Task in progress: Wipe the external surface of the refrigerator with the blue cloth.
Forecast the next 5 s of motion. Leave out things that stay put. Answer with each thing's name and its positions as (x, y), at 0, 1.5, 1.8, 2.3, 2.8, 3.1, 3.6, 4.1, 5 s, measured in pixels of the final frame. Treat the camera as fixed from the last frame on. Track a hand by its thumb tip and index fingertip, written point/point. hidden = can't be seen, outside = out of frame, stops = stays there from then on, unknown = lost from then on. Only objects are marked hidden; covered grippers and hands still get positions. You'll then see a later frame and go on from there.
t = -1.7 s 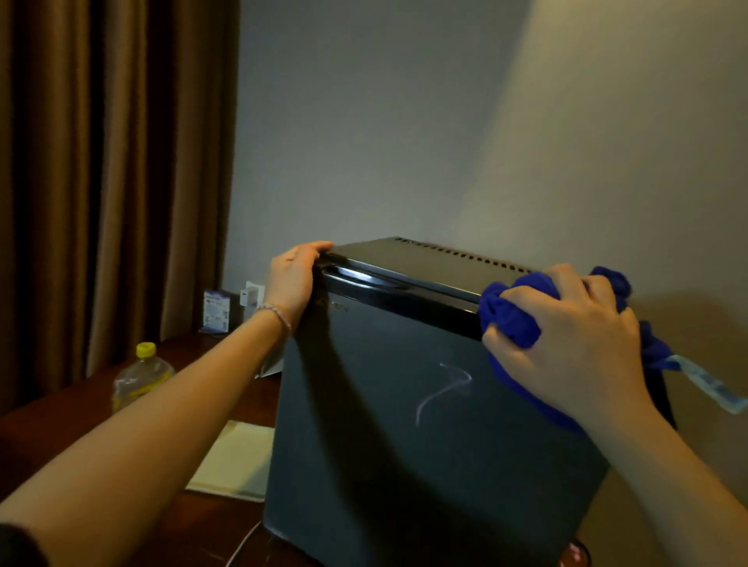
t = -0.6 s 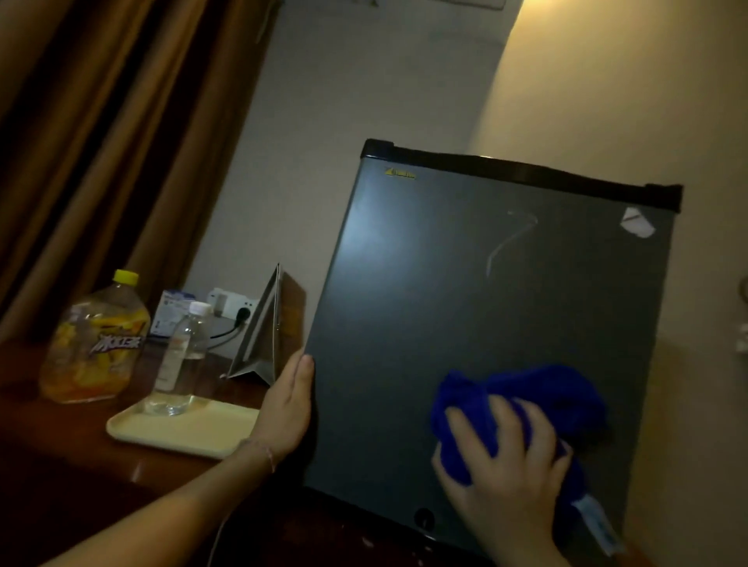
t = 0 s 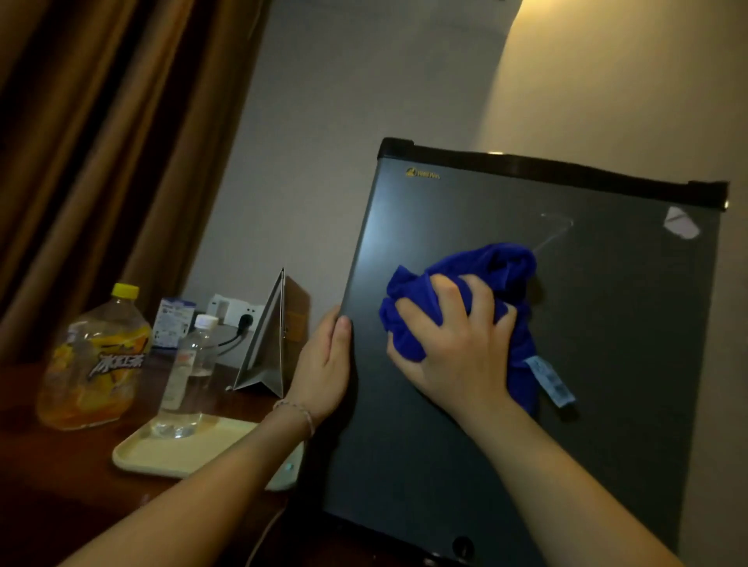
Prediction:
blue cloth: (467, 310) (467, 232) (457, 221) (495, 238) (637, 263) (530, 247) (437, 213) (637, 247) (610, 532)
left hand: (347, 318)/(365, 320) (357, 256)/(370, 281) (359, 258)/(374, 284) (360, 258)/(373, 287) (357, 258)/(371, 286) (356, 259)/(371, 286) (354, 265)/(373, 290) (353, 276)/(372, 300) (339, 343)/(354, 350)
right hand: (399, 335)/(413, 301) (391, 210)/(417, 191) (394, 223)/(421, 184) (442, 234)/(465, 224) (586, 237)/(617, 222) (475, 216)/(507, 205) (371, 212)/(398, 190) (567, 231)/(602, 201) (522, 524)/(556, 486)

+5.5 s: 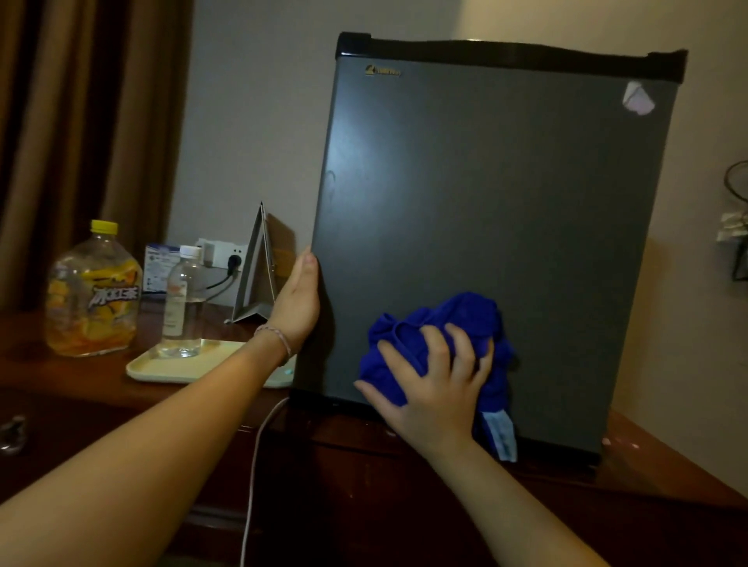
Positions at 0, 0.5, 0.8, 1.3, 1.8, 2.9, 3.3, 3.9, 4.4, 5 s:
blue cloth: (442, 357) (363, 339) (370, 314) (393, 189) (382, 240) (445, 327) (581, 375) (455, 349) (456, 349) (548, 378)
left hand: (311, 248)/(322, 238) (300, 255)/(332, 251) (304, 268)/(340, 279) (304, 266)/(330, 258) (306, 269)/(324, 258) (304, 274)/(323, 270) (305, 275)/(330, 273) (301, 276)/(320, 274) (304, 278)/(330, 279) (301, 276)/(322, 274)
right hand: (366, 374)/(392, 341) (302, 374)/(314, 342) (316, 341)/(324, 310) (330, 200)/(351, 183) (326, 252)/(344, 232) (392, 353)/(401, 327) (519, 382)/(537, 356) (389, 360)/(409, 341) (404, 374)/(412, 346) (479, 391)/(496, 365)

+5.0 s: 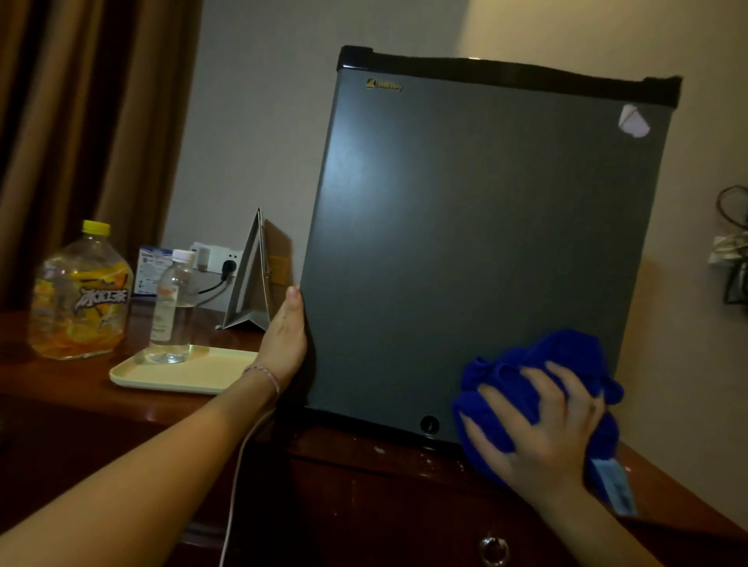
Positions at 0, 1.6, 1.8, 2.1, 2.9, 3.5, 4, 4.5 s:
blue cloth: (540, 397) (456, 83) (441, 54) (408, 74) (426, 121) (388, 127) (380, 104) (373, 108)
left hand: (293, 285)/(315, 283) (304, 286)/(335, 297) (319, 126)/(344, 155) (338, 71)/(365, 86) (452, 84)/(440, 81) (424, 116)/(397, 131) (416, 98)/(388, 102) (388, 106)/(386, 104)
right hand: (470, 409)/(488, 383) (398, 90)/(406, 72) (388, 60)/(397, 54) (362, 39)/(369, 70) (441, 115)/(436, 128) (444, 133)/(441, 145) (445, 137)/(440, 147) (440, 140)/(440, 151)

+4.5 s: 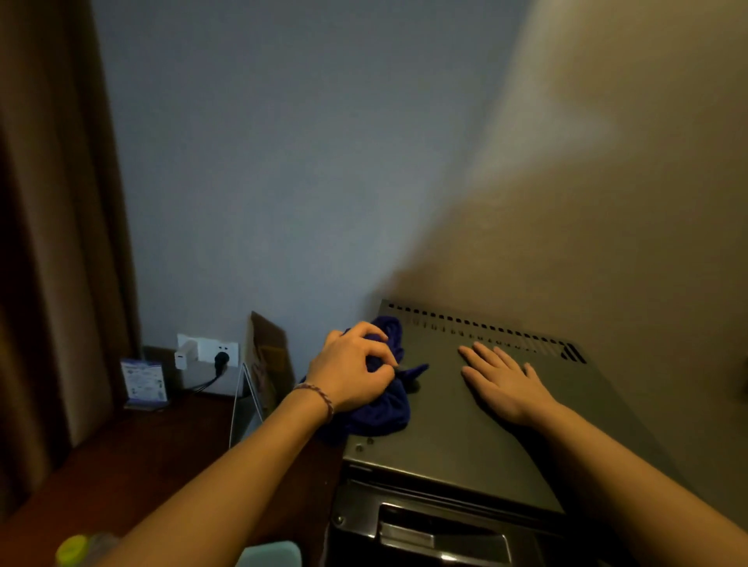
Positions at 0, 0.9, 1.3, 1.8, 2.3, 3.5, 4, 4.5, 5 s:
blue cloth: (376, 386) (370, 340) (370, 338) (360, 353) (365, 343) (333, 427) (344, 373) (363, 322) (343, 365)
left hand: (396, 368)/(393, 380) (379, 317)/(369, 322) (369, 319)/(368, 327) (354, 323)/(365, 343) (376, 328)/(371, 333) (336, 417)/(345, 417) (357, 366)/(358, 374) (369, 315)/(369, 324) (351, 365)/(358, 370)
right hand: (464, 365)/(462, 344) (391, 336)/(396, 320) (386, 337)/(390, 320) (385, 336)/(391, 319) (384, 335)/(390, 319) (340, 377)/(353, 333) (353, 353)/(354, 326) stops

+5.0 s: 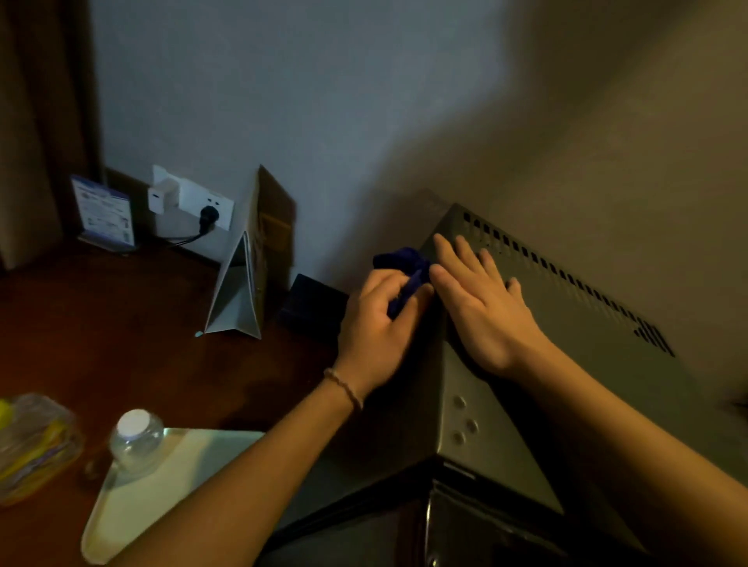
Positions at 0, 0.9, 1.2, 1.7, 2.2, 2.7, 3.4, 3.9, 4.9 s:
blue cloth: (406, 281) (348, 395) (353, 364) (369, 310) (348, 358) (395, 291) (343, 351) (336, 399) (333, 362)
left hand: (424, 287)/(419, 291) (363, 391)/(360, 390) (367, 358)/(364, 361) (379, 306)/(369, 311) (360, 349)/(351, 354) (413, 296)/(405, 307) (356, 346)/(347, 352) (360, 410)/(360, 395) (347, 359)/(336, 364)
right hand: (436, 265)/(435, 229) (421, 289)/(422, 240) (405, 291)/(415, 241) (413, 284)/(412, 237) (420, 275)/(423, 230) (436, 268)/(452, 236) (422, 289)/(447, 230) (424, 291)/(448, 232) (431, 295)/(444, 230)

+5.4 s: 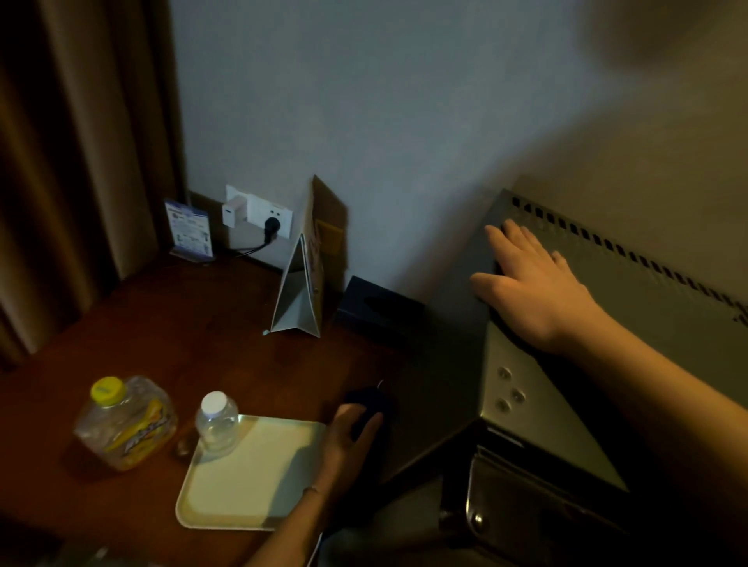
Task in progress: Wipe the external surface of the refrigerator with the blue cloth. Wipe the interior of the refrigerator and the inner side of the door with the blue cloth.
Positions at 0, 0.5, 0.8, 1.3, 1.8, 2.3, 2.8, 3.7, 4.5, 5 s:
blue cloth: (367, 415) (415, 347) (440, 278) (413, 312) (360, 412) (343, 470) (389, 417) (359, 462) outside outside
cream plastic tray: (255, 471) (255, 471) (255, 471) (255, 471) (255, 471) (237, 487) (246, 488) stops
left hand: (376, 419)/(376, 418) (431, 356)/(435, 346) (452, 279)/(448, 290) (420, 311)/(414, 313) (367, 422)/(368, 415) (348, 474)/(353, 462) (403, 441)/(411, 431) (372, 460)/(379, 460) outside outside
right hand: (471, 277)/(484, 220) (478, 276)/(489, 222) (476, 268)/(486, 217) (477, 269)/(480, 211) (471, 272)/(473, 215) (477, 277)/(477, 236) (472, 277)/(482, 227) (482, 276)/(505, 236) outside/(603, 533) outside

